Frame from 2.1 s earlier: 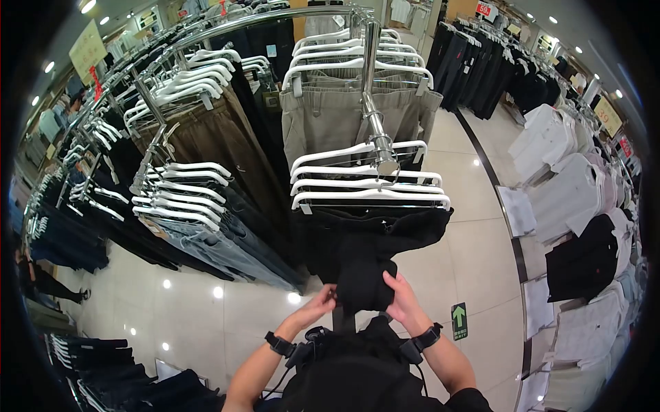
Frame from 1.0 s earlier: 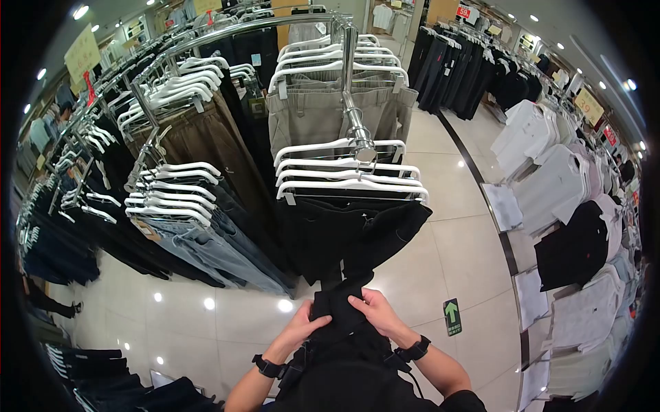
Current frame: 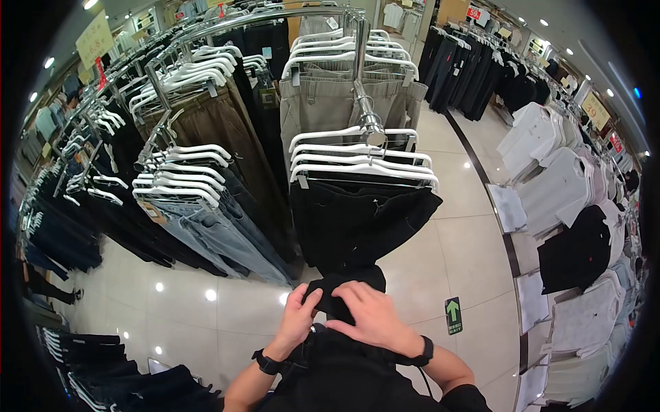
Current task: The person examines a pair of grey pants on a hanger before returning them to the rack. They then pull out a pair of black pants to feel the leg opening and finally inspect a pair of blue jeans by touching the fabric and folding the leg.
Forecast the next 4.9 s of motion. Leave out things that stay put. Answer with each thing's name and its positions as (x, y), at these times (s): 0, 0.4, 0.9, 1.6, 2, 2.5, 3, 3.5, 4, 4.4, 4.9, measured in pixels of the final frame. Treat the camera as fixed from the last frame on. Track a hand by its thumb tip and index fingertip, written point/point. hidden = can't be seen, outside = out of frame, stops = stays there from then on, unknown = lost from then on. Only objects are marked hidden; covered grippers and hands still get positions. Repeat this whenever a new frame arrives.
black pants on a white hanger: (356, 227) (350, 226) (346, 224) (341, 222) (338, 219) (336, 220) (338, 221) (336, 218) (340, 218) (356, 207) (369, 209)
left hand: (318, 290)/(323, 290) (331, 304)/(318, 303) (320, 302)/(314, 299) (302, 287)/(302, 284) (302, 281)/(301, 278) (295, 270)/(295, 270) (289, 268)/(291, 267) (315, 295)/(315, 292) (294, 268)/(301, 265) (310, 249)/(318, 249) (320, 247)/(336, 249)
right hand: (332, 319)/(340, 294) (329, 314)/(330, 302) (320, 315)/(326, 302) (323, 275)/(327, 276) (331, 259)/(329, 264) (326, 261)/(318, 266) (324, 264)/(315, 266) (323, 269)/(315, 264) (350, 264)/(340, 264) (354, 238)/(344, 237) (360, 239)/(356, 245)

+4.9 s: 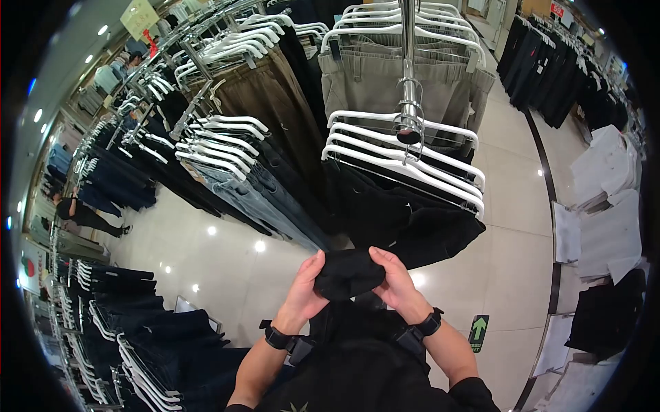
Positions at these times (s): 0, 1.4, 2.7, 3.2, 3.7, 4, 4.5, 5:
left hand: (320, 250)/(339, 255) (323, 280)/(326, 252) (334, 254)/(330, 245) (361, 273)/(352, 273) (361, 284)/(352, 285) (341, 227)/(329, 220) (338, 216)/(339, 211) (336, 226)/(340, 230)
right hand: (372, 249)/(365, 255) (371, 257)/(361, 247) (374, 265)/(380, 261) (409, 264)/(399, 260) (418, 267)/(407, 266) (418, 282)/(411, 283) (406, 291)/(402, 288) (368, 282)/(377, 268)

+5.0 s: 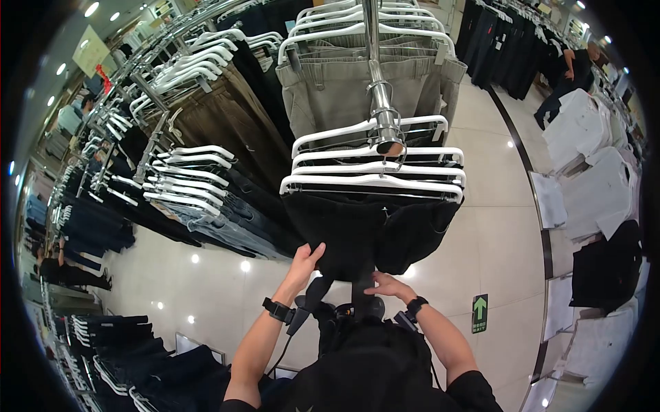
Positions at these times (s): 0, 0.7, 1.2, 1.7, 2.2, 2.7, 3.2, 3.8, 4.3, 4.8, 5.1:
black pants on a white hanger: (368, 227) (358, 220) (363, 222) (367, 223) (365, 226) (364, 236) (364, 234) (366, 243) (363, 242) (365, 238) (364, 237)
left hand: (322, 246)/(327, 248) (313, 239)/(314, 232) (345, 288)/(330, 269) (342, 287)/(340, 275) (323, 260)/(328, 260) (311, 252)/(321, 242) (334, 299)/(337, 286) (314, 285)/(319, 275) (310, 289)/(317, 289) (306, 278)/(312, 282) (303, 278)/(307, 285)
right hand: (364, 292)/(370, 275) (348, 279)/(344, 281) (350, 263)/(347, 263) (354, 265)/(352, 265) (346, 296)/(347, 274) (360, 288)/(352, 285) (376, 252)/(357, 257) (373, 278)/(373, 282) (379, 275)/(374, 272) (379, 281)/(376, 274) (388, 272)/(388, 275)

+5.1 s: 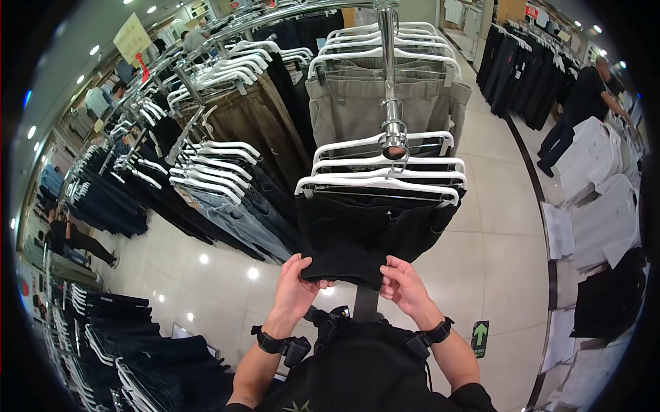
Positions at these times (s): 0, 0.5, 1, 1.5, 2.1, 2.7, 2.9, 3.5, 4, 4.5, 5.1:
left hand: (309, 258)/(311, 265) (331, 266)/(328, 272) (337, 273)/(341, 274) (325, 264)/(327, 271) (324, 266)/(330, 273) (319, 270)/(322, 280) (318, 270)/(321, 279) (316, 270)/(322, 278) (315, 266)/(322, 273) (328, 273)/(328, 274) (329, 288)/(325, 291)
right hand: (386, 265)/(386, 268) (346, 291)/(348, 277) (358, 271)/(353, 276) (357, 269)/(349, 279) (357, 274)/(354, 272) (351, 284)/(353, 279) (343, 295)/(342, 286) (342, 290)/(345, 288) (354, 279)/(356, 279) (341, 283)/(346, 286) (361, 258)/(359, 263)

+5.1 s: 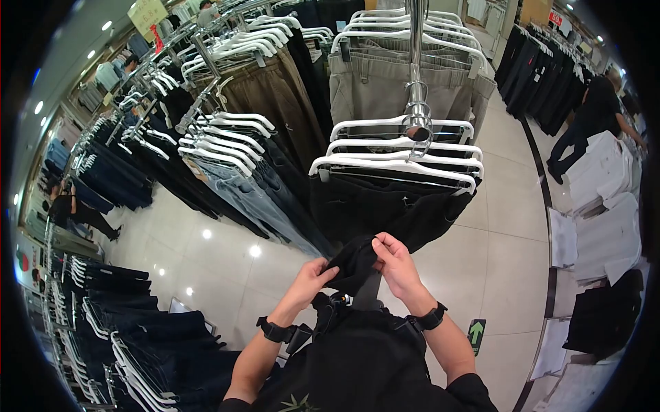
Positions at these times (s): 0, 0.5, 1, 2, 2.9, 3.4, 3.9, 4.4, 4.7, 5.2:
black pants on a white hanger: (382, 214) (379, 213) (379, 217) (381, 213) (384, 212) (381, 210) (380, 212) (376, 209) (367, 205) (311, 194)
left hand: (337, 270)/(333, 273) (317, 251)/(331, 250) (312, 250)/(327, 255) (322, 275)/(313, 273) (331, 281)/(337, 278) (343, 287)/(346, 285) (333, 285)/(331, 291) (316, 288)/(312, 295) (299, 291)/(297, 297) (261, 254)/(258, 260)
right hand: (375, 241)/(372, 245) (376, 248)/(369, 250) (365, 258)/(360, 256) (377, 264)/(372, 252) (387, 267)/(377, 255) (446, 191)/(450, 178) (433, 182)/(440, 175) (435, 180)/(439, 171) (438, 179)/(437, 167) (414, 205)/(422, 194)

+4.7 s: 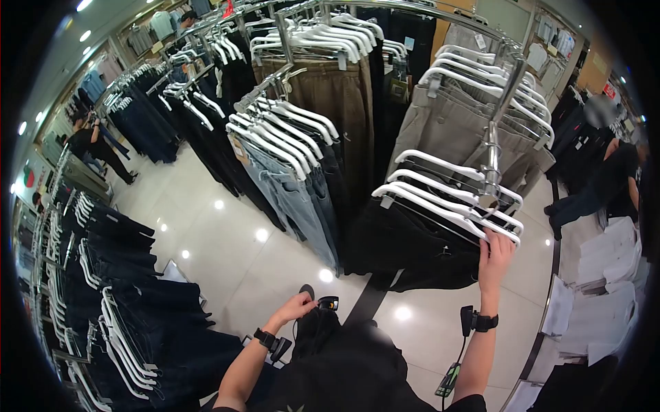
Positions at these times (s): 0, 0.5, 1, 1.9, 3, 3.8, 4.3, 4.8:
black pants on a white hanger: (418, 247) (353, 215) stops
light blue jeans with a brown tag on a white hanger: (283, 200) (283, 200) (283, 200) (276, 186) (271, 186) (282, 194) stops
left hand: (317, 302)/(312, 307) (287, 256)/(281, 261) (250, 234)/(247, 239) (233, 227)/(230, 233) (222, 191)/(222, 191) (211, 166)/(212, 167) (204, 171)/(207, 175) (202, 177)/(205, 173)
right hand: (485, 240)/(488, 230) (460, 260)/(471, 253) (272, 170)/(270, 160) (262, 150)/(267, 145) (250, 146)/(258, 143) (254, 154)/(259, 151) (259, 160)/(263, 157) (261, 160)/(266, 158)

